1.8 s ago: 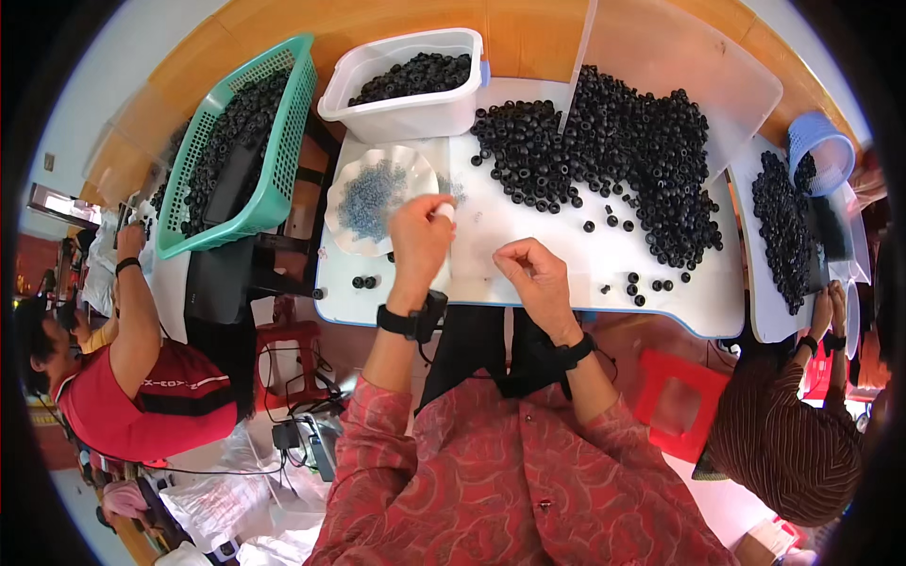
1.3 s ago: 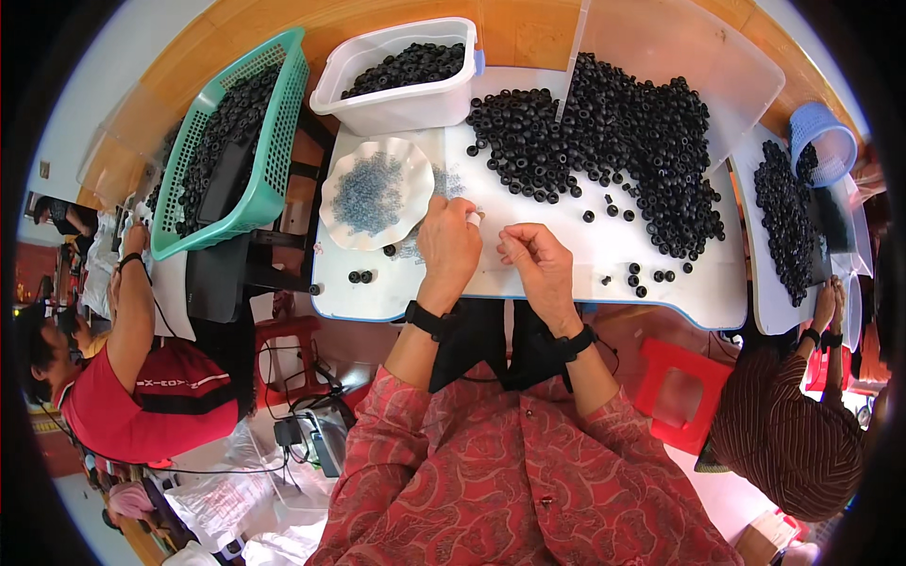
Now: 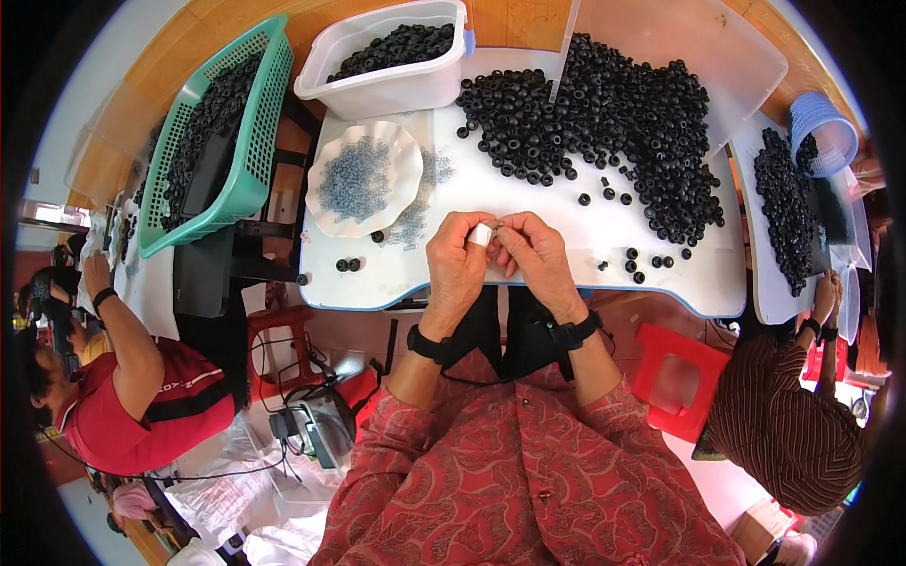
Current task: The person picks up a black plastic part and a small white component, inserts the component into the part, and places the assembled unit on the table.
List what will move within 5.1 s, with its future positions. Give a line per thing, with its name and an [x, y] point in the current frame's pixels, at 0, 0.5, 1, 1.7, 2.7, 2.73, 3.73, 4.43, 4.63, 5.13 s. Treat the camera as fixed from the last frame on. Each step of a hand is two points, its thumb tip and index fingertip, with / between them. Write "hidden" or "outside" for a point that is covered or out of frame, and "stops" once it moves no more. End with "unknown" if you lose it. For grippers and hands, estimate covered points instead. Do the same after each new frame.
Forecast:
left hand: [484, 229]/[489, 221] [486, 223]/[487, 223] [487, 224]/[489, 224] [489, 224]/[489, 223] [486, 227]/[497, 215] [486, 228]/[497, 216] [498, 230]/[503, 242] [447, 221]/[448, 206] [443, 223]/[445, 210] [550, 208]/[560, 194]
right hand: [503, 229]/[495, 229] [499, 233]/[496, 234] [502, 229]/[498, 231] [504, 231]/[498, 220] [508, 230]/[500, 224] [509, 230]/[502, 223] [518, 227]/[512, 224] [541, 248]/[543, 243] [544, 252]/[546, 246] [568, 260]/[570, 253]

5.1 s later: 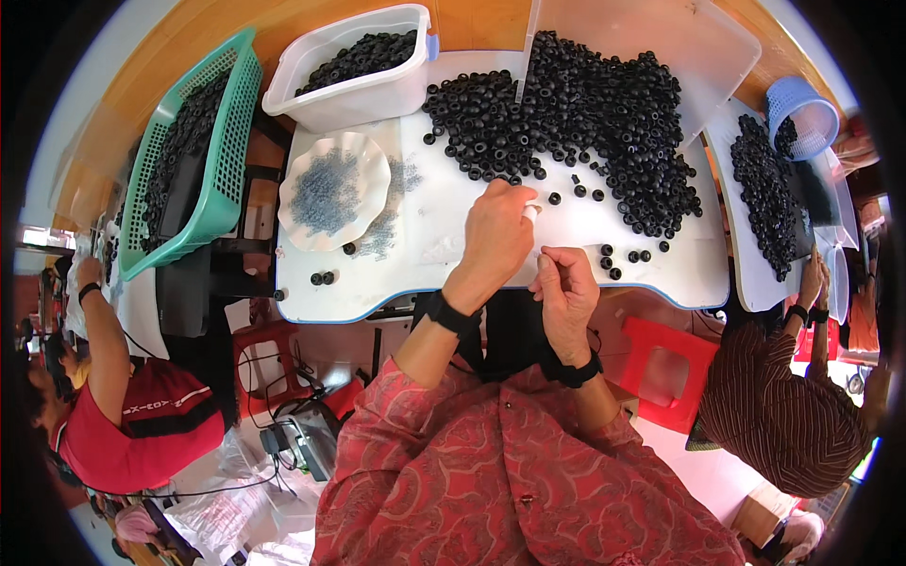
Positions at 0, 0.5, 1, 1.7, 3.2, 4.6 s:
black plastic wheel: [553, 198] [531, 214] [506, 231] [497, 247] [485, 253] [472, 249]
small black cylindrical insert: [575, 178] [575, 178] [575, 178] [575, 178] [575, 178] [493, 246]
left hand: [521, 209]/[531, 195] [549, 209]/[547, 196] [498, 231]/[509, 216] [487, 249]/[499, 231] [476, 256]/[488, 239] [464, 253]/[478, 234]
right hand: [542, 261]/[544, 254] [550, 263]/[551, 256] [547, 250]/[543, 240] [516, 255]/[514, 244] [526, 235]/[528, 218] [499, 252]/[498, 236]

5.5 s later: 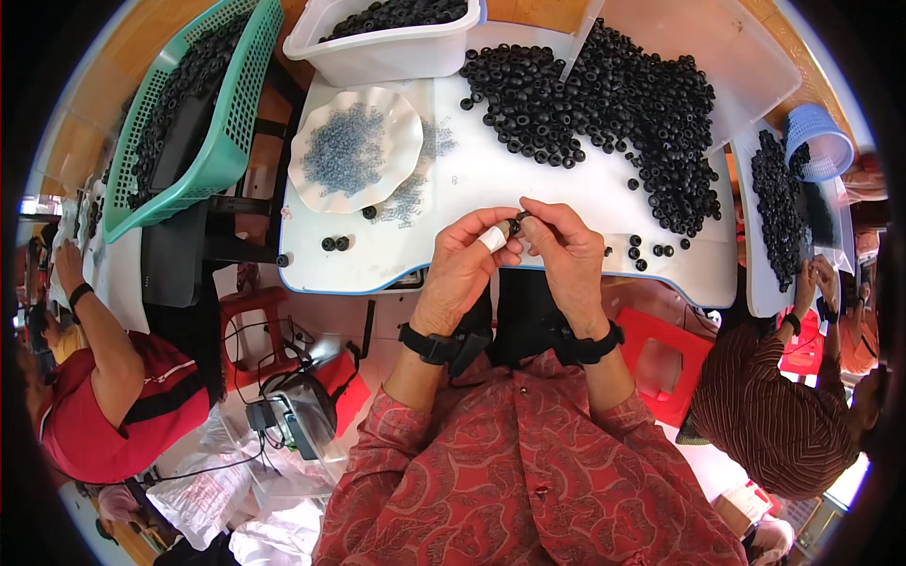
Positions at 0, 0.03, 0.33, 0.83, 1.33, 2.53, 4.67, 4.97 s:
right hand: [528, 223]/[525, 204] [528, 223]/[525, 204] [527, 224]/[521, 211] [524, 226]/[520, 216] [523, 225]/[521, 215] [524, 229]/[522, 219] [460, 234]/[440, 204] [459, 243]/[436, 217]

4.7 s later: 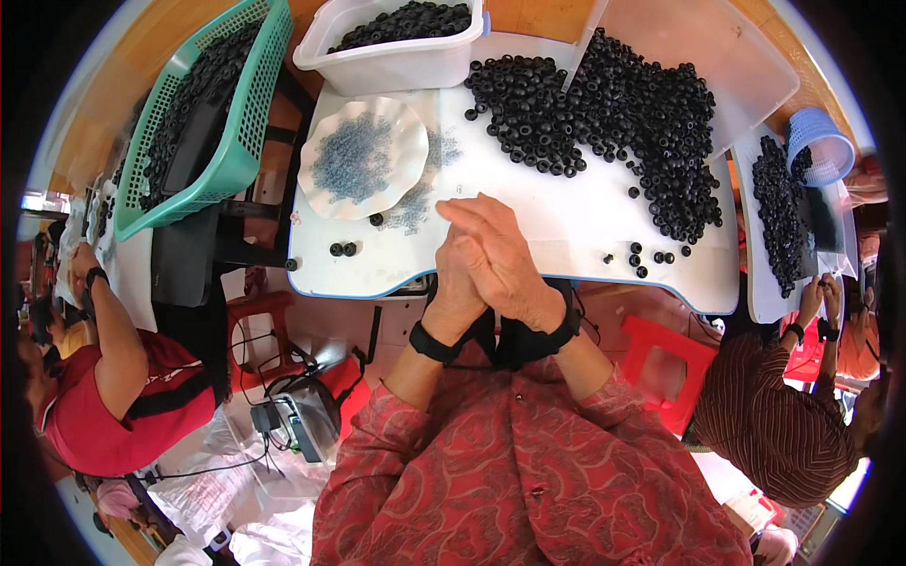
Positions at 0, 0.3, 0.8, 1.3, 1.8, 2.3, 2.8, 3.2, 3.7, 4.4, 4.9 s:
left hand: [492, 240]/[502, 228] [494, 238]/[504, 226] [491, 238]/[501, 226] [489, 248]/[498, 236] [489, 240]/[498, 228] [485, 236]/[494, 222] [482, 231]/[493, 218] [486, 242]/[503, 238] [364, 16]/[378, 16] [496, 152]/[503, 139] [518, 160]/[527, 148]
right hand: [464, 241]/[445, 211] [463, 249]/[441, 224] [475, 243]/[461, 238] [478, 240]/[464, 239] [479, 237]/[467, 238] [513, 221]/[500, 207] [509, 238]/[507, 228] [510, 251]/[512, 244] [522, 230]/[526, 226] stops

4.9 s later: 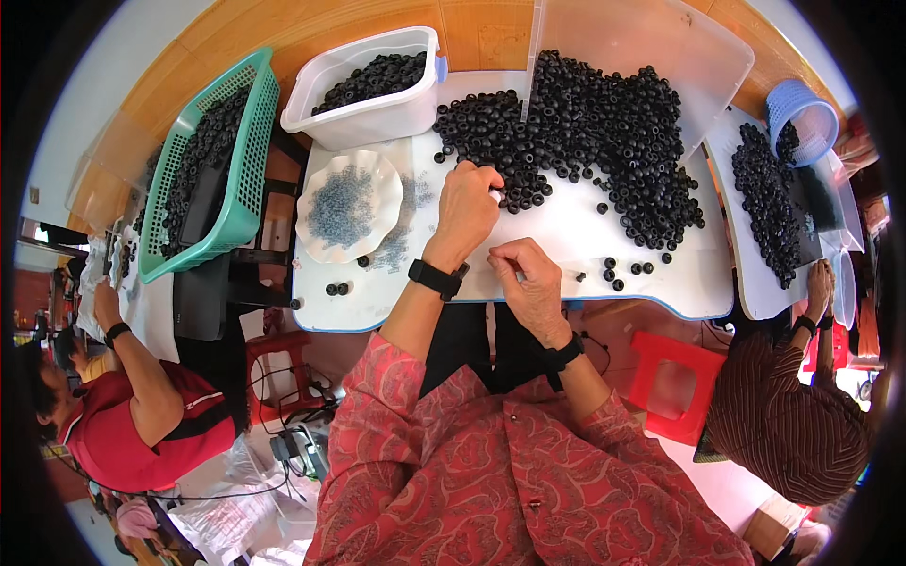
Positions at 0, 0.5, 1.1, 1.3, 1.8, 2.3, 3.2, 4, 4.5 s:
black plastic wheel: hidden [491, 212] [436, 270] [431, 272] [419, 276] [426, 272] [443, 277] [462, 288] [460, 260]
left hand: [489, 194]/[496, 182] [487, 226]/[494, 199] [429, 279]/[436, 252] [426, 284]/[429, 255] [411, 284]/[416, 261] [417, 280]/[424, 259] [434, 281]/[439, 266] [453, 289]/[466, 279] [452, 264]/[463, 248]
right hand: [497, 258]/[498, 254] [496, 258]/[497, 253] [497, 256]/[497, 251] [489, 251]/[487, 245] [443, 232]/[439, 218] [454, 242]/[451, 235] [454, 278]/[453, 279] [468, 290]/[471, 289] [568, 222]/[565, 202]

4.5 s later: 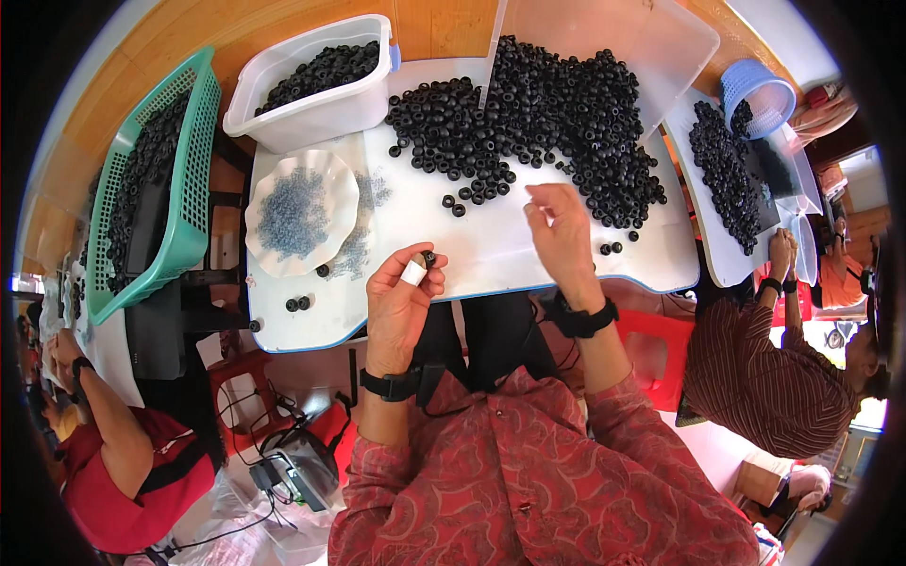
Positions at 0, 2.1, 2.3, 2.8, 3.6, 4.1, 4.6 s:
black plastic wheel: [428, 258] hidden [434, 253] [436, 254] [432, 255] [428, 251] [384, 264]
small black cylindrical insert: hidden hidden [478, 232] [473, 240] [450, 251] [435, 252] [420, 254]
right hand: [534, 208]/[530, 188] [507, 207]/[508, 201] [488, 234]/[487, 229] [484, 247]/[483, 237] [458, 259]/[453, 248] stops

